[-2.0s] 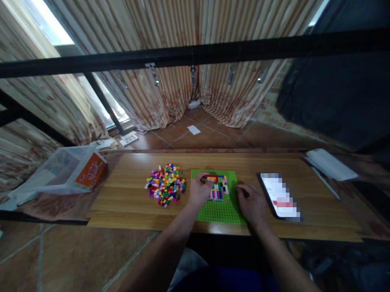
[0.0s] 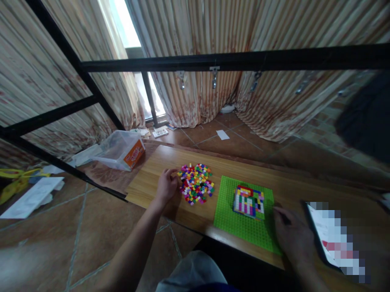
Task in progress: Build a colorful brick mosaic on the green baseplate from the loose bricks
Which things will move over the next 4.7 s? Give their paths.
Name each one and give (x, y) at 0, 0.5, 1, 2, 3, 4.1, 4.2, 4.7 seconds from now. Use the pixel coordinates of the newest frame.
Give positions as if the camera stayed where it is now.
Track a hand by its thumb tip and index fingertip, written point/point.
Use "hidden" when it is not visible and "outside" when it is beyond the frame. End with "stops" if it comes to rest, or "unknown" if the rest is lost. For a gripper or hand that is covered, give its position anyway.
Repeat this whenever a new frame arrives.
small yellow brick: (179, 174) (175, 176) (186, 182) (196, 185) (224, 188) (238, 194) (239, 194) (241, 191)
left hand: (175, 178)/(179, 172) (178, 178)/(179, 174) (194, 186)/(189, 183) (200, 185)/(197, 184) (225, 191)/(228, 189) (249, 195)/(253, 193) (248, 195)/(251, 192) (245, 195)/(247, 185)

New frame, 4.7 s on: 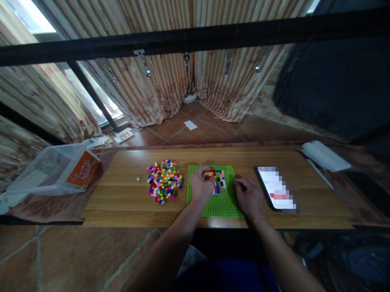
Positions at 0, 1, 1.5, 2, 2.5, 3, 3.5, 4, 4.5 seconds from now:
left hand: (211, 178)/(211, 170) (159, 203)/(159, 197) (181, 187)/(183, 181) (184, 187)/(187, 185) (180, 182)/(183, 183) (176, 179)/(177, 178) (182, 182)/(180, 181) (180, 181)/(180, 180) (176, 182)/(179, 178)

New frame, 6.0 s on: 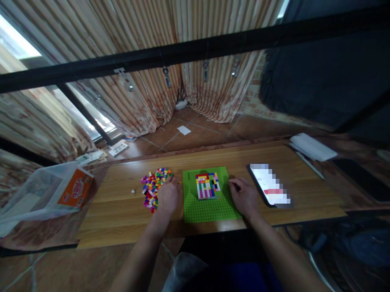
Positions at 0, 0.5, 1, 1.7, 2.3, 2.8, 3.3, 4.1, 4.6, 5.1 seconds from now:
pile of loose colorful bricks: (157, 187) (157, 187) (157, 187) (157, 187) (157, 187) (157, 187) (164, 196) (164, 203) stops
small light-colored brick: (174, 179) (197, 181) (197, 183) (197, 180) hidden hidden hidden hidden hidden hidden
left hand: (178, 183)/(180, 184) (196, 186)/(202, 185) (197, 185)/(200, 186) (199, 183)/(198, 183) (142, 195)/(145, 196) (139, 188)/(138, 181) (152, 179)/(155, 172) (151, 186)/(161, 182) (140, 187)/(146, 182) (137, 180)/(141, 178)

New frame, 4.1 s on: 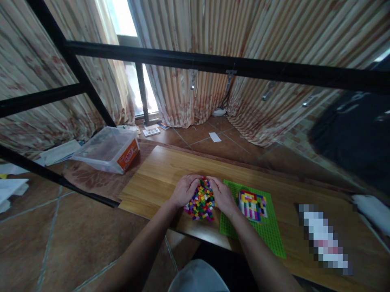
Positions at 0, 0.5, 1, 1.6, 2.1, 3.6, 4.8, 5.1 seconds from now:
small colored brick: hidden hidden (209, 198) (259, 202) (259, 203) hidden hidden hidden
small purple brick: hidden hidden hidden hidden hidden (217, 202) (266, 204) (269, 206)
left hand: (198, 180)/(204, 179) (185, 176)/(188, 173) (179, 167)/(180, 167) stops
right hand: (211, 181)/(204, 179) (225, 198)/(218, 191) (212, 200)/(207, 201) (265, 207)/(259, 202) (262, 208)/(257, 204) (221, 203)/(214, 200) (267, 205)/(263, 203) (270, 207)/(267, 205)

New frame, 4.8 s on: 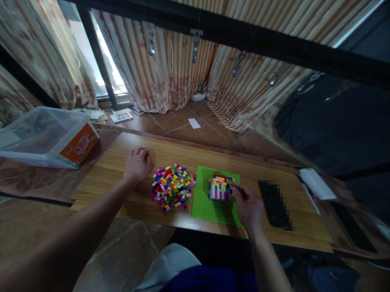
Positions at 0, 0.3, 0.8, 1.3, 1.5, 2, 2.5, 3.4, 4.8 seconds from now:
right hand: (234, 187)/(232, 185) (237, 188)/(235, 186) (232, 188)/(230, 186) (228, 186)/(228, 183) (229, 186)/(227, 184) (230, 185)/(229, 185) (230, 188)/(227, 185) (231, 185)/(228, 183) (224, 183)/(224, 177)

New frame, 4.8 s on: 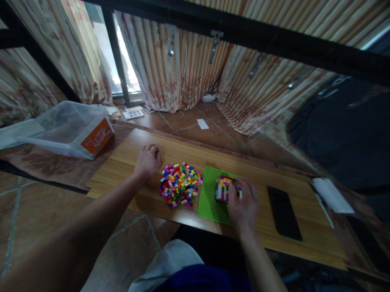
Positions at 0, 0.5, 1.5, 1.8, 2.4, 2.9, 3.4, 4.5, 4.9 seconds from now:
small pale brick: hidden hidden (194, 176) (194, 175) (201, 174) (245, 194) (242, 190) (242, 186) hidden
right hand: (232, 184)/(232, 178) (195, 185)/(190, 184) (195, 177)/(192, 178) (195, 177)/(192, 179) (200, 173)/(198, 174) (250, 194)/(251, 190) (244, 189)/(240, 187) (241, 185)/(241, 184) (247, 186)/(246, 187)

